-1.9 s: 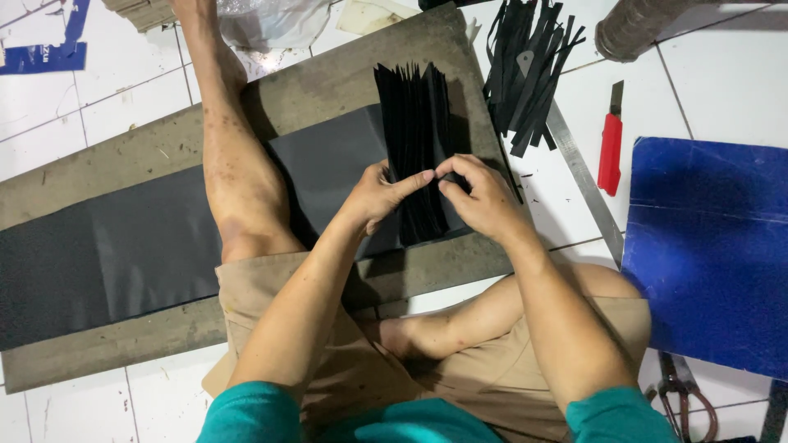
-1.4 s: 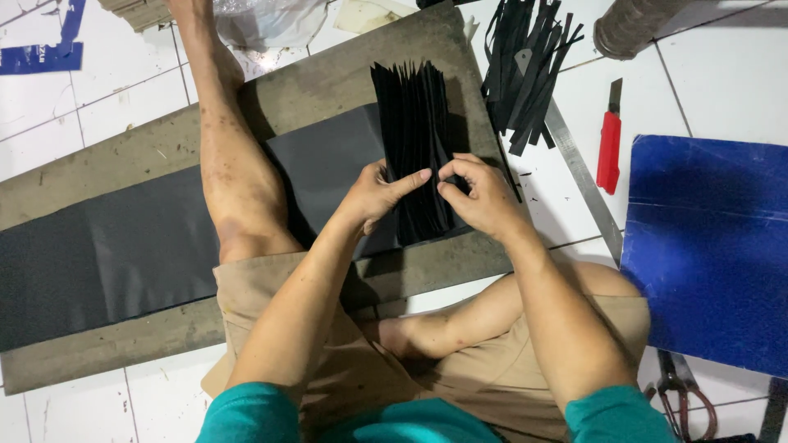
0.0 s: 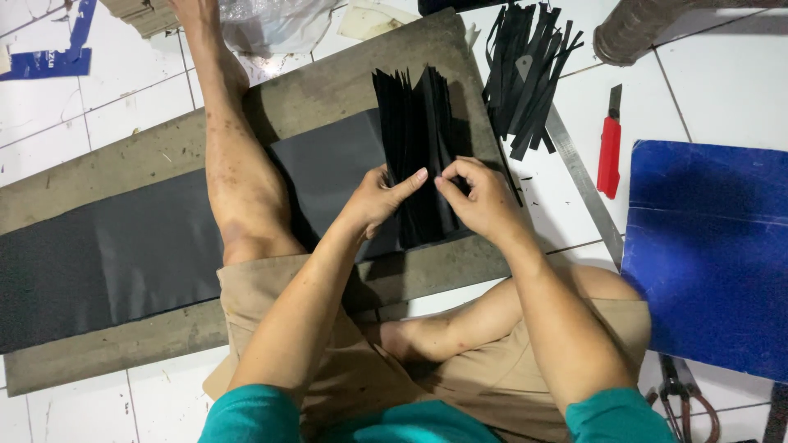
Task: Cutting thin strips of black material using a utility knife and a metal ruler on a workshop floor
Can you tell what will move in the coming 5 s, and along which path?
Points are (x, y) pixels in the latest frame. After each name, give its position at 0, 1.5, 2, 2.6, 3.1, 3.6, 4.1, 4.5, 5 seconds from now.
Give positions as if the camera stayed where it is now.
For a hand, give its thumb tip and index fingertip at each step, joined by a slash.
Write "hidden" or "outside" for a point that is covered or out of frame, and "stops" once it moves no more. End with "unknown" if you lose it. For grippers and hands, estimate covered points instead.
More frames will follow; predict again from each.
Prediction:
left hand: (431, 171)/(415, 179) (412, 158)/(407, 180) (406, 159)/(404, 181) (430, 163)/(417, 178) (434, 169)/(418, 182) (434, 167)/(419, 179) (428, 162)/(418, 178) (408, 159)/(407, 182) (411, 154)/(408, 180)
right hand: (441, 185)/(443, 182) (437, 176)/(437, 173) (445, 182)/(447, 179) (441, 179)/(439, 173) (444, 178)/(442, 179) (440, 178)/(443, 174) (449, 181)/(446, 160) (441, 177)/(435, 171) (443, 178)/(445, 173)

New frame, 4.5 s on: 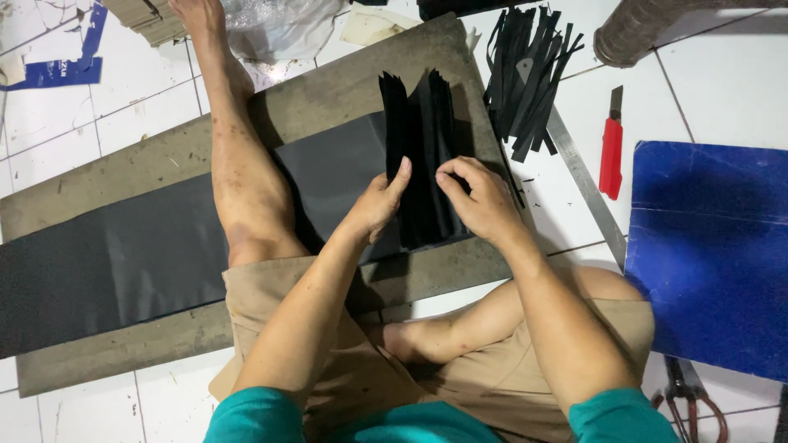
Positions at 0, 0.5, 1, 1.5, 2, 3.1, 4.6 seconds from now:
left hand: (409, 161)/(408, 184) (411, 156)/(409, 182) (403, 156)/(403, 181) (438, 171)/(423, 180) (429, 176)/(417, 186) (415, 162)/(413, 181) (412, 158)/(410, 174)
right hand: (441, 179)/(436, 173) (444, 180)/(446, 175) (452, 173)/(448, 179) (435, 194)/(442, 185) (439, 180)/(447, 173) (424, 192)/(436, 179) (426, 185)/(439, 177)

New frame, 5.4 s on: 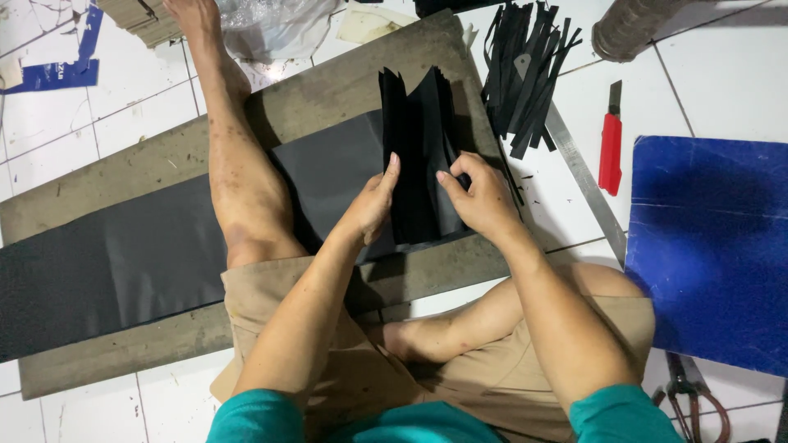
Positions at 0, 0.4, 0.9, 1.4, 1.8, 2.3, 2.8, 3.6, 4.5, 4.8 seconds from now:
long stack of black sheets: (327, 183) (328, 184) (327, 191) (329, 201) (314, 216) stops
left hand: (394, 156)/(403, 175) (393, 155)/(402, 172) (402, 154)/(415, 168) (450, 220)/(442, 201) (388, 211)/(368, 177) (413, 222)/(399, 180) (417, 220)/(403, 180) (424, 221)/(409, 181) (441, 231)/(427, 187) (442, 231)/(429, 188)
right hand: (442, 180)/(452, 179) (446, 178)/(457, 177) (457, 176)/(468, 167) (469, 180)/(493, 162) (472, 182)/(493, 163) (461, 171)/(476, 129) (425, 162)/(443, 126) (493, 186)/(511, 157) (671, 319)/(684, 288) (666, 299)/(676, 277)

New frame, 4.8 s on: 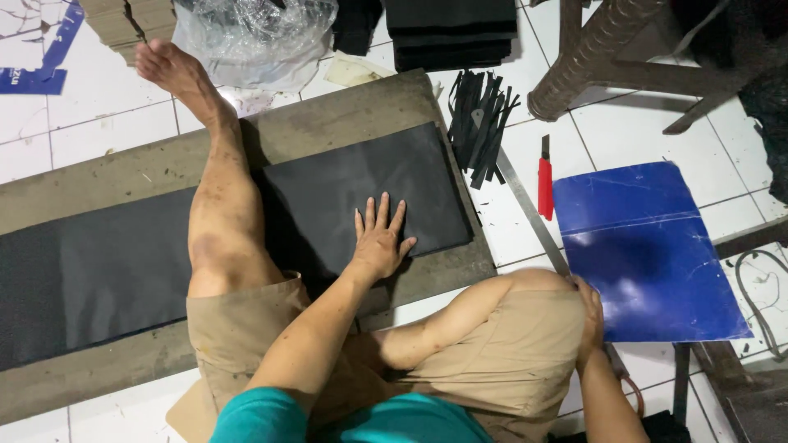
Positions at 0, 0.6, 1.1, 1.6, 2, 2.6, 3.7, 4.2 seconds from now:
long metal ruler: (536, 221) (536, 221) (540, 228) (555, 234) (557, 236) (592, 213) (478, 206) (470, 189)
blue creased cardboard sheet: (643, 251) (643, 251) (657, 240) (639, 233) stops
right hand: (571, 296)/(575, 280) (572, 294)/(569, 285) (588, 310)/(601, 305) (603, 319)/(613, 300) (593, 304)/(611, 309) (640, 281)/(645, 286) (499, 249)/(493, 236) (484, 236)/(478, 224)

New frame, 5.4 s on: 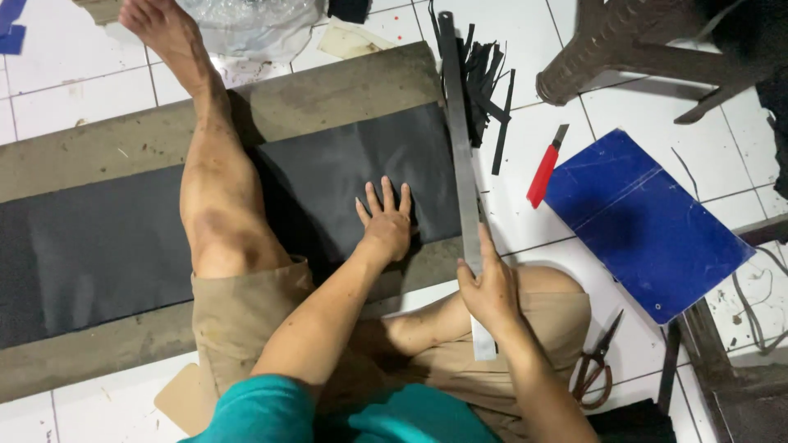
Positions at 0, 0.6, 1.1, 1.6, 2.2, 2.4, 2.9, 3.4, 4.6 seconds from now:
long metal ruler: (465, 185) (453, 171) (414, 166) (422, 173) (426, 178) (427, 179) (425, 180) (426, 185) (426, 186)
left hand: (407, 233)/(402, 189) (428, 204)/(410, 158) (405, 183)/(402, 153) (433, 239)/(416, 160) (432, 231)/(418, 163) (431, 232)/(418, 163) (434, 237)/(417, 162) (436, 241)/(417, 162) (439, 243)/(416, 164)
right hand: (462, 268)/(482, 228) (444, 274)/(462, 240) (426, 275)/(442, 242) (431, 284)/(450, 252) (448, 231)/(448, 221) (449, 231)/(448, 225) (440, 304)/(449, 265) stops

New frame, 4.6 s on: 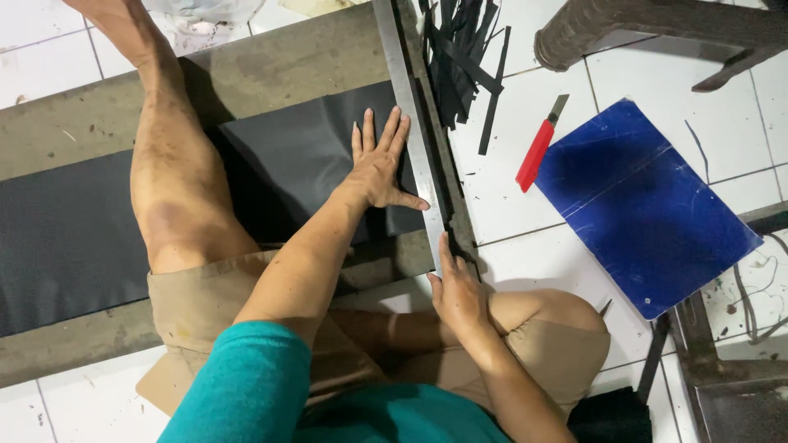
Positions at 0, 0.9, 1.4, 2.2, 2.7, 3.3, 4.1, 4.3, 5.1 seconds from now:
red utility knife: (538, 149) (538, 149) (538, 149) (545, 143) (431, 100) (420, 92) (460, 252) (472, 244) (422, 91)
right hand: (431, 280)/(445, 235) (433, 280)/(446, 235) (455, 238)/(471, 216) (537, 156)/(545, 147) (441, 137)/(441, 105) (436, 129)/(428, 98) (478, 305)/(473, 260) (492, 289)/(486, 246) (437, 127)/(430, 97)

